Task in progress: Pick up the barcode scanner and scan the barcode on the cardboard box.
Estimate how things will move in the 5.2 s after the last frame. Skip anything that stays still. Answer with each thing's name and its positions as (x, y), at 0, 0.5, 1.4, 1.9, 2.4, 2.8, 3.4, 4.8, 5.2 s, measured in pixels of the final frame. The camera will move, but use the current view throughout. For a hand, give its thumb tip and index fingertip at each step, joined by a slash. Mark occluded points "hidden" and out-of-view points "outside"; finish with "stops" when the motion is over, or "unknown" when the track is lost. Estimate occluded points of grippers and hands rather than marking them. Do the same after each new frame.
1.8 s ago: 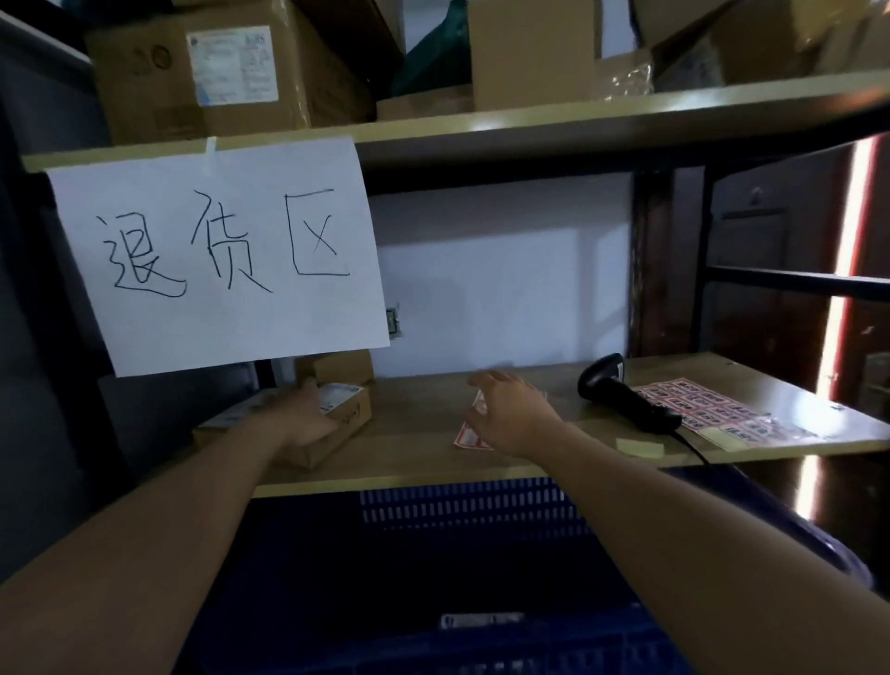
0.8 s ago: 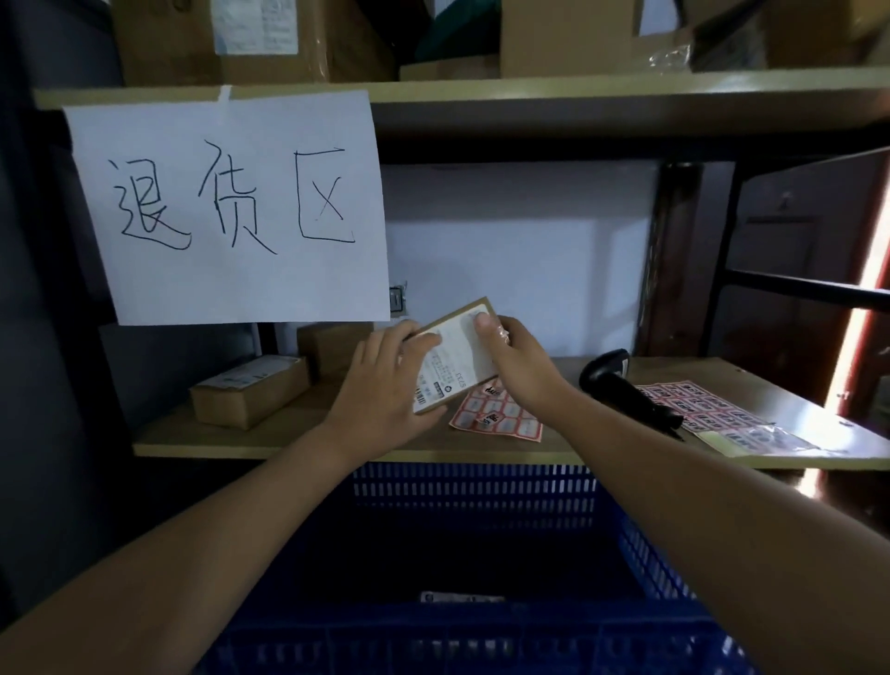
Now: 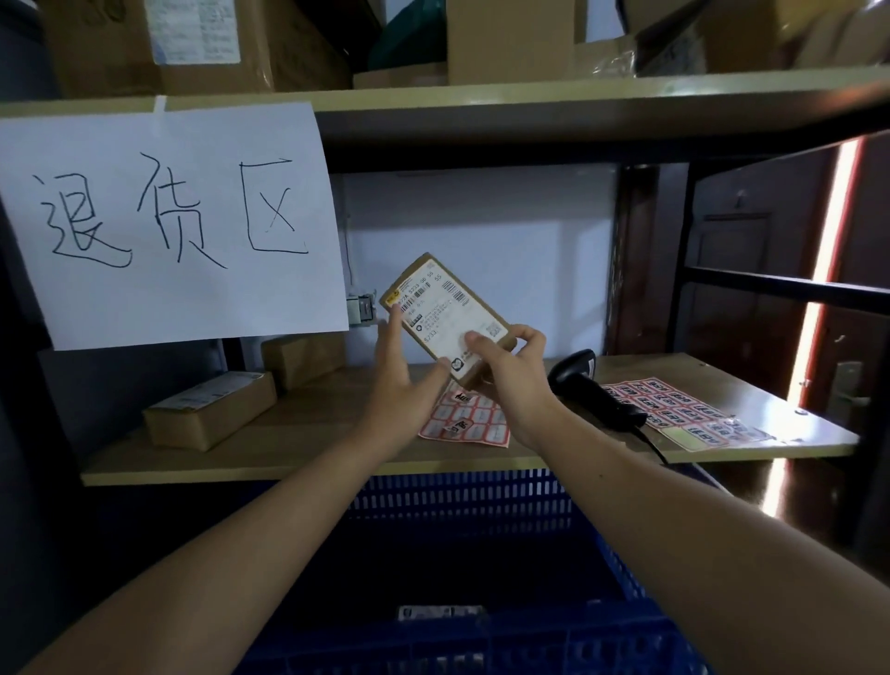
small cardboard box with shipping label: (445, 319) (443, 329) (466, 345) (455, 352) (457, 366) (437, 350) (419, 333) (404, 330) (393, 359)
black barcode scanner: (591, 391) (591, 391) (591, 391) (591, 383) (586, 368) (536, 322) (505, 356) (541, 333) (580, 378)
left hand: (449, 356)/(400, 297) (432, 352)/(416, 322) (472, 409)/(438, 348) (450, 417)/(423, 367) (452, 427)/(433, 382) (421, 417)/(416, 368) (414, 399)/(408, 356) (423, 392)/(401, 352) (411, 421)/(390, 383)
right hand: (465, 340)/(498, 331) (470, 339)/(486, 338) (473, 341)/(472, 354) (563, 364)/(568, 366) (580, 390)/(589, 373) (514, 329)/(519, 332) (469, 357)/(476, 368) (529, 336)/(544, 346) (569, 391)/(588, 376)

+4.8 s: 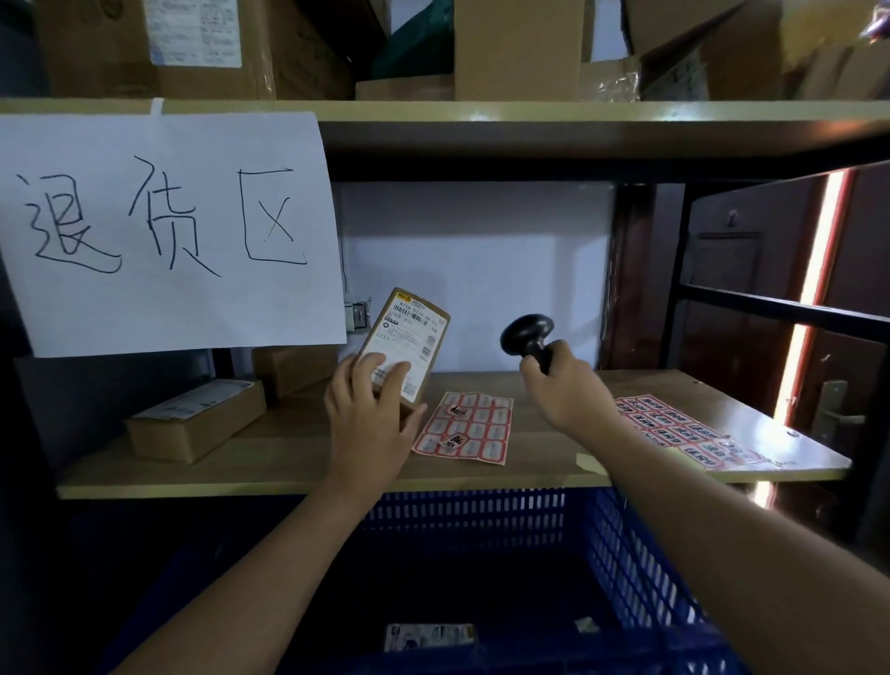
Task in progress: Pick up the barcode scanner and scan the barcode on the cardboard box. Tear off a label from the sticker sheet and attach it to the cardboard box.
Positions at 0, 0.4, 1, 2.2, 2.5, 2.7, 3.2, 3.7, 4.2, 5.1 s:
small cardboard box with shipping label: (400, 347) (388, 376) (387, 377) (372, 381) (363, 383) (363, 373) (395, 340) (406, 351) (412, 356) (421, 368)
black barcode scanner: (540, 353) (575, 397) hidden (585, 409) stops
red-bordered sticker sheet, mostly blank: (466, 427) (466, 427) (466, 427) (458, 407) (447, 433) (453, 445) stops
red-bordered label with handwriting: (459, 409) (459, 409) (459, 409) (451, 393) (451, 389) (429, 353) (425, 326) (441, 346) (428, 346) (436, 362)
left hand: (418, 410)/(397, 368) (405, 439)/(385, 400) (398, 437)/(379, 399) (379, 443)/(363, 405) (375, 442)/(356, 404) (378, 432)/(357, 396) (406, 408)/(384, 372) (417, 415)/(396, 379) (420, 422)/(401, 387) (429, 430)/(411, 395)
right hand: (527, 356)/(541, 366) (565, 410)/(583, 395) (534, 376)/(547, 363) (462, 380)/(462, 390) (462, 373)/(453, 380) (438, 363)/(438, 359) (429, 338)/(425, 332) (436, 354)/(437, 327) (435, 363)/(427, 339) (428, 374)/(431, 349)

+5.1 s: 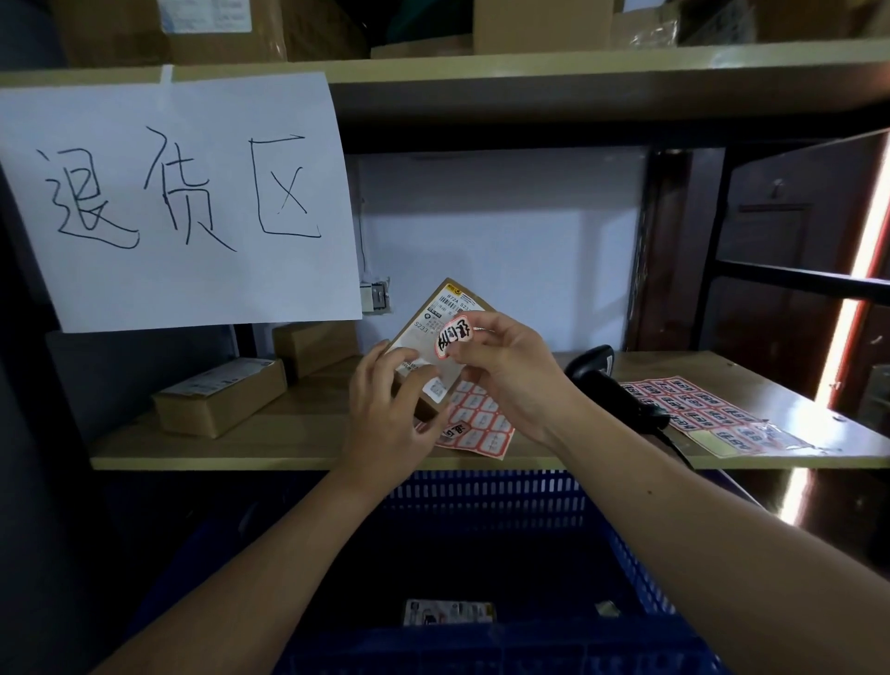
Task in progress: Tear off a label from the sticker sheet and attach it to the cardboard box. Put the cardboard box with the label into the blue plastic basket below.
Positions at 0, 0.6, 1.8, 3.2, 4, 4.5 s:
small cardboard box with shipping label: (439, 344) (443, 348) (459, 344) (464, 348) (474, 346) (453, 480)
red-bordered label with handwriting: (453, 335) (457, 343) (460, 355) (463, 370) (475, 367) (434, 510)
left hand: (447, 407)/(429, 372) (451, 409)/(430, 376) (461, 410)/(453, 381) (445, 345)/(452, 328) (456, 352)/(447, 320) (432, 502)/(455, 432)
right hand: (445, 349)/(449, 323) (455, 353)/(451, 329) (466, 358)/(474, 354) (475, 350)/(463, 341) (502, 353)/(489, 333) (483, 501)/(474, 397)

